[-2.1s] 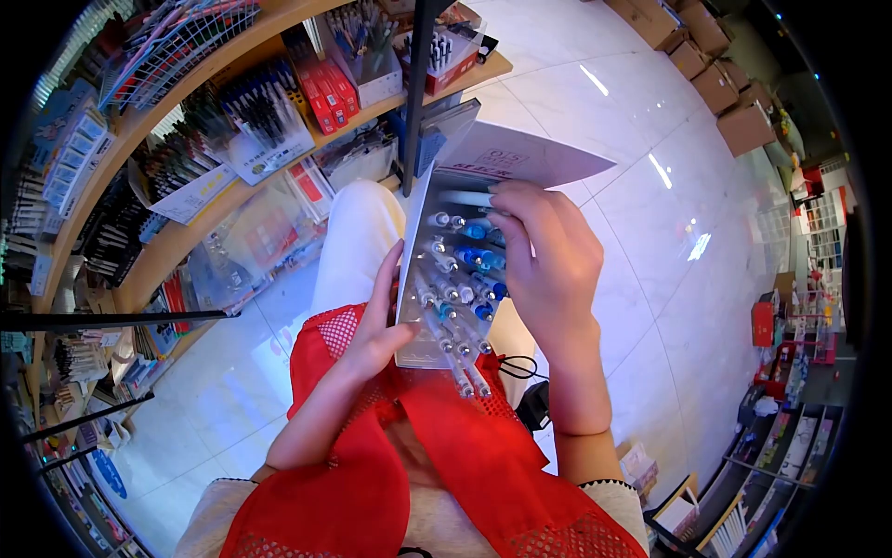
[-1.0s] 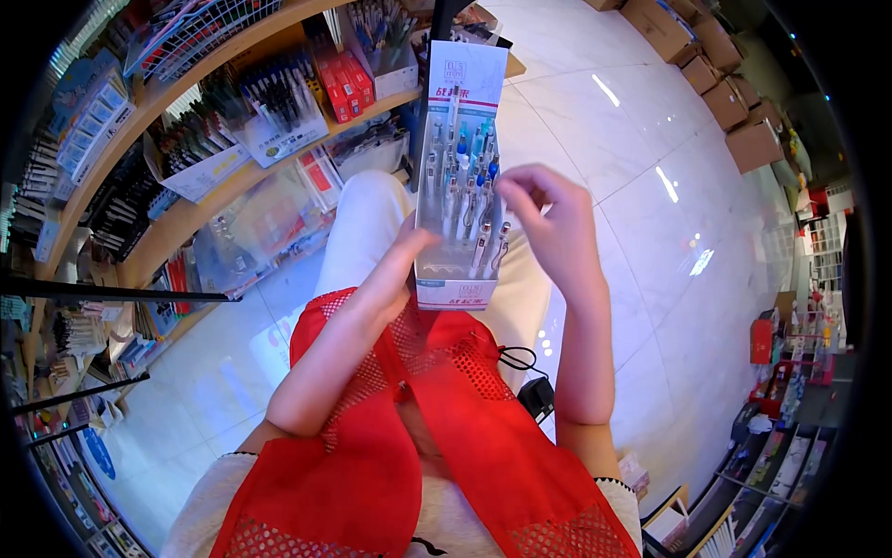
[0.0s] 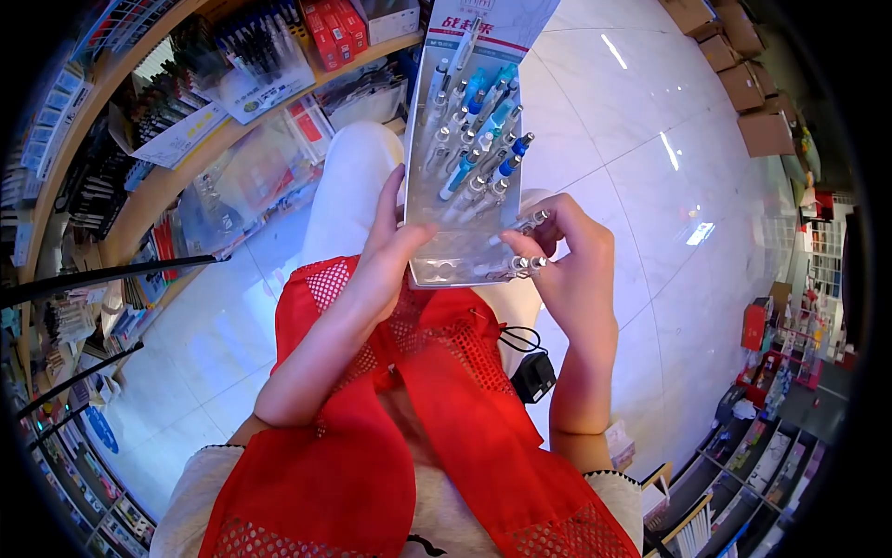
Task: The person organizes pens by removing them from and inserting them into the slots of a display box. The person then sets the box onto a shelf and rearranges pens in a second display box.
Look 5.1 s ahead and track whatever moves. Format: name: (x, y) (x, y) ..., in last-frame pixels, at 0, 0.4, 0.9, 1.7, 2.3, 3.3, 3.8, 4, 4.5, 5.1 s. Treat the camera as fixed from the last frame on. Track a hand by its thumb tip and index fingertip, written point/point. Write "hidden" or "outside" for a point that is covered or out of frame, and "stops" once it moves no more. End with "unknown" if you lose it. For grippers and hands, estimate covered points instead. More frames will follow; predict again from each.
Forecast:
white pen display box: (467, 160) (468, 163) (450, 152) (454, 158) (452, 155) (445, 148) (459, 157) (445, 153) (434, 149) (444, 150)
white pen with silver clip: (461, 53) (473, 61) (445, 58) (456, 67) (450, 61) (438, 51) (472, 67) (453, 65) (449, 62) (447, 51)
white pen with silver clip: (519, 229) (503, 239) (501, 215) hidden hidden hidden hidden hidden hidden hidden
white pen with silver clip: (481, 202) (481, 204) (546, 219) (495, 233) (492, 227) hidden hidden hidden hidden hidden
white pen with silver clip: hidden hidden (447, 196) (456, 202) (501, 198) (462, 225) (472, 237) (460, 225) (454, 223) hidden
white pen with silver clip: hidden hidden hidden hidden hidden hidden (449, 153) (534, 162) (464, 269) (443, 266)
left hand: (429, 226)/(404, 174) (437, 224)/(409, 175) (420, 216)/(393, 170) (426, 224)/(394, 175) (417, 225)/(386, 168) (410, 221)/(382, 166) (417, 231)/(394, 166) (410, 222)/(386, 169) (396, 220)/(375, 161) (404, 224)/(389, 171)
right hand: (502, 239)/(528, 220) (503, 210)/(509, 183) (573, 219)/(596, 192) (503, 239)/(508, 218) (527, 191)/(546, 185) (473, 213)/(480, 191) (493, 147)/(484, 127) (628, 173)/(632, 151) (520, 292)/(509, 263) (480, 266)/(471, 247)

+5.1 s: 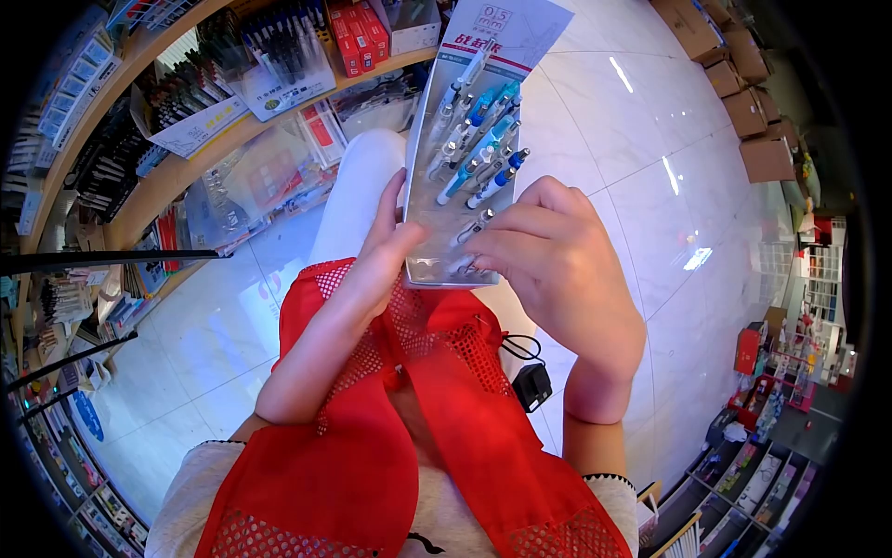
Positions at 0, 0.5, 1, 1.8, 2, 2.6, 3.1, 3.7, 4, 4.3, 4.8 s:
white pen display box: (463, 160) (477, 180) (480, 168) (479, 169) (474, 163) (477, 170) (462, 159) (465, 164) (469, 163) (464, 164) (478, 165)
white pen with silver clip: (472, 68) (515, 97) (506, 75) (494, 69) (486, 64) (504, 85) (482, 69) (500, 79) (516, 83) (505, 87) (514, 80)
white pen with silver clip: hidden (473, 182) (587, 262) (523, 234) (514, 221) hidden hidden hidden hidden hidden hidden
white pen with silver clip: hidden hidden hidden (505, 178) (495, 168) (496, 176) (570, 207) (486, 223) (487, 227) hidden hidden
white pen with silver clip: hidden hidden hidden hidden hidden hidden hidden hidden hidden (514, 242) (539, 218)
blue and white pen: hidden hidden (498, 217) (504, 202) (494, 193) (491, 208) (488, 192) (500, 198) (516, 202) (501, 202) (499, 214)
blue and white pen: hidden hidden (523, 195) (525, 182) (515, 172) (509, 172) (505, 172) (514, 178) (524, 182) (516, 183) (520, 193)
left hand: (422, 226)/(408, 177) (441, 248)/(420, 178) (432, 242)/(418, 162) (429, 241)/(429, 171) (426, 235)/(427, 174) (434, 237)/(415, 175) (420, 228)/(400, 165) (417, 236)/(391, 158) (428, 235)/(401, 156) (419, 237)/(399, 160) (419, 243)/(416, 160)
right hand: (495, 266)/(489, 247) (484, 199)/(490, 182) (601, 292)/(628, 258) (528, 251)/(536, 226) (529, 232)/(537, 208) (517, 189)/(519, 171) (622, 214)/(640, 183) (515, 249)/(512, 226) (505, 272)/(506, 248) (571, 273)/(586, 249) (569, 257)/(569, 229)

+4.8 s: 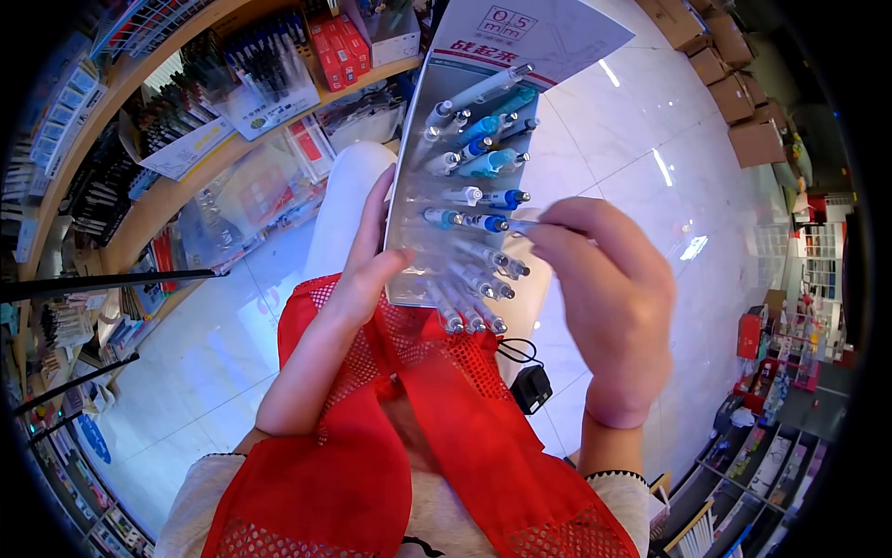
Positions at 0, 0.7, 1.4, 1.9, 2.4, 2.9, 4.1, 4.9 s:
white pen display box: (460, 174) (450, 173) (434, 157) (428, 154) (418, 151) (426, 161) (447, 170) (448, 175)
white pen with silver clip: (491, 86) (476, 89) (446, 67) (436, 71) (413, 71) (429, 64) (470, 81) (468, 65)
blue and white pen: (484, 222) (478, 205) (451, 258) (444, 260) (423, 263) (417, 269) (444, 292) (410, 298)
blue and white pen: (503, 199) (492, 186) (475, 156) (474, 152) (455, 149) (460, 163) (437, 264) (416, 262)
left hand: (405, 256)/(400, 173) (406, 247)/(392, 179) (410, 230)/(374, 174) (410, 227)/(372, 180) (395, 224)/(362, 177) (394, 234)/(384, 180) (411, 245)/(382, 178) (408, 252)/(413, 192)
right hand: (551, 262)/(549, 235) (512, 208)/(516, 189) (463, 252)/(488, 239) (443, 257)/(453, 243) (445, 269)/(437, 251) (474, 151)/(470, 139) (459, 272)/(458, 257) (536, 189)/(541, 177)

